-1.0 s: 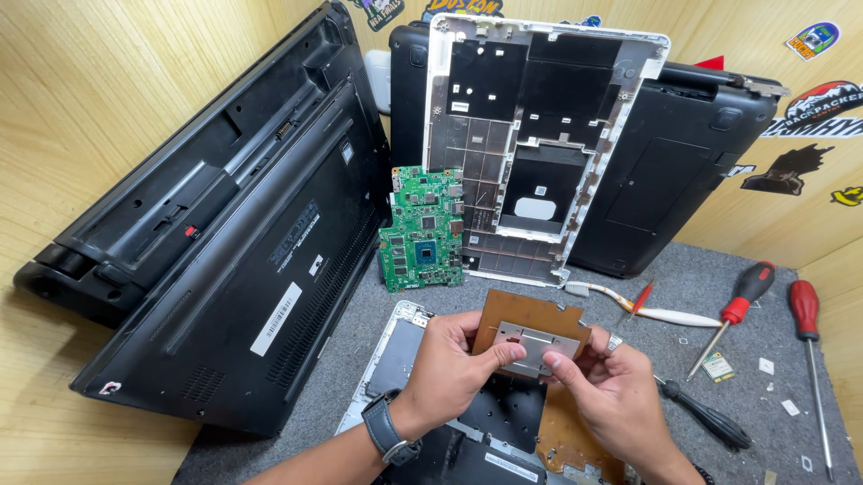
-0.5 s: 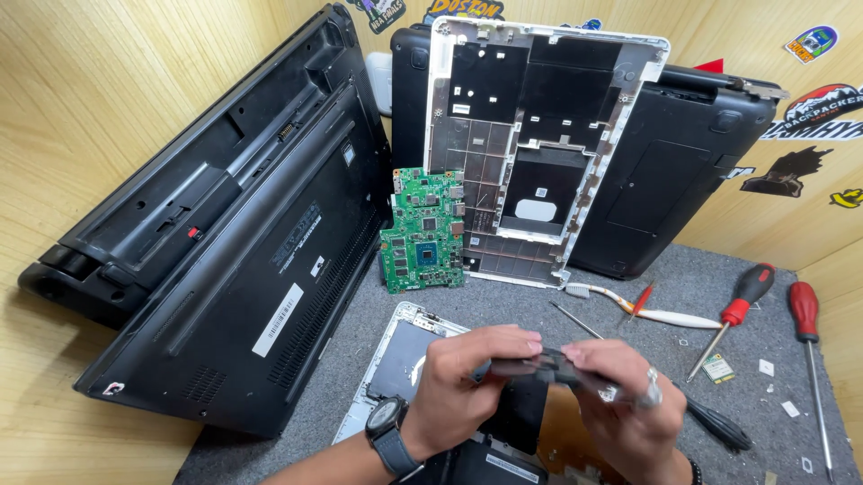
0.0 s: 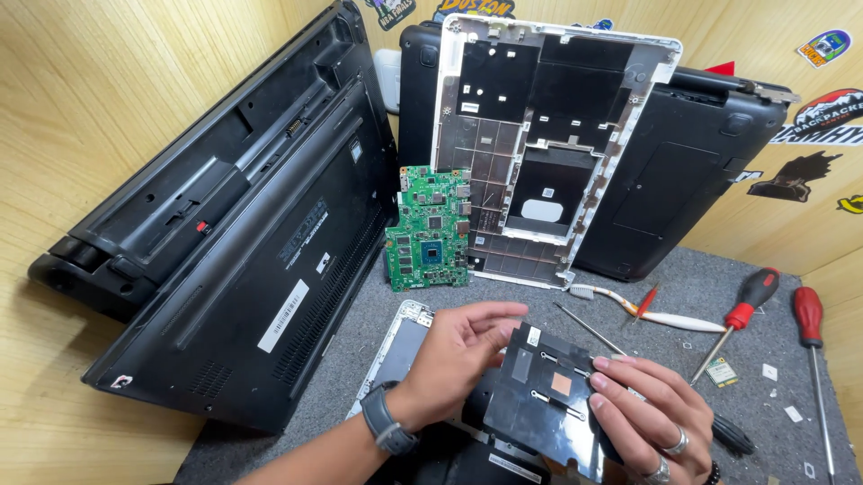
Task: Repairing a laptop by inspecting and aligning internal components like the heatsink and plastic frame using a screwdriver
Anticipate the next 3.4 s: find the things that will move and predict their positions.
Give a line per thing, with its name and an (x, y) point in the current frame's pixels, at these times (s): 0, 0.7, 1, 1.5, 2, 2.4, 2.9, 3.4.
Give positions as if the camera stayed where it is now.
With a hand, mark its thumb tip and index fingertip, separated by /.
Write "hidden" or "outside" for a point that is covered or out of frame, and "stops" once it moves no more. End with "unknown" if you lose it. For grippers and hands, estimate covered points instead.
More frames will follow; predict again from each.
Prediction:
black and copper heatsink plate: (547, 396) (532, 353) (533, 351) (505, 322) (503, 341) (504, 352) (500, 380) (502, 364)
small silver and black metal bracket: hidden hidden (586, 337) (587, 303) (554, 345) (554, 332) (532, 355) (533, 343)
left hand: (518, 328)/(530, 311) (525, 337)/(535, 330) (513, 325)/(517, 342) (479, 292)/(491, 298) (489, 299)/(482, 327) (491, 307)/(506, 316) (500, 321)/(495, 342) (494, 313)/(497, 327)
right hand: (607, 414)/(594, 400) (560, 360)/(565, 368) (581, 345)/(574, 348) (614, 326)/(618, 322) (588, 376)/(590, 371) (593, 337)/(590, 335) (573, 356)/(564, 352) (580, 359)/(562, 351)

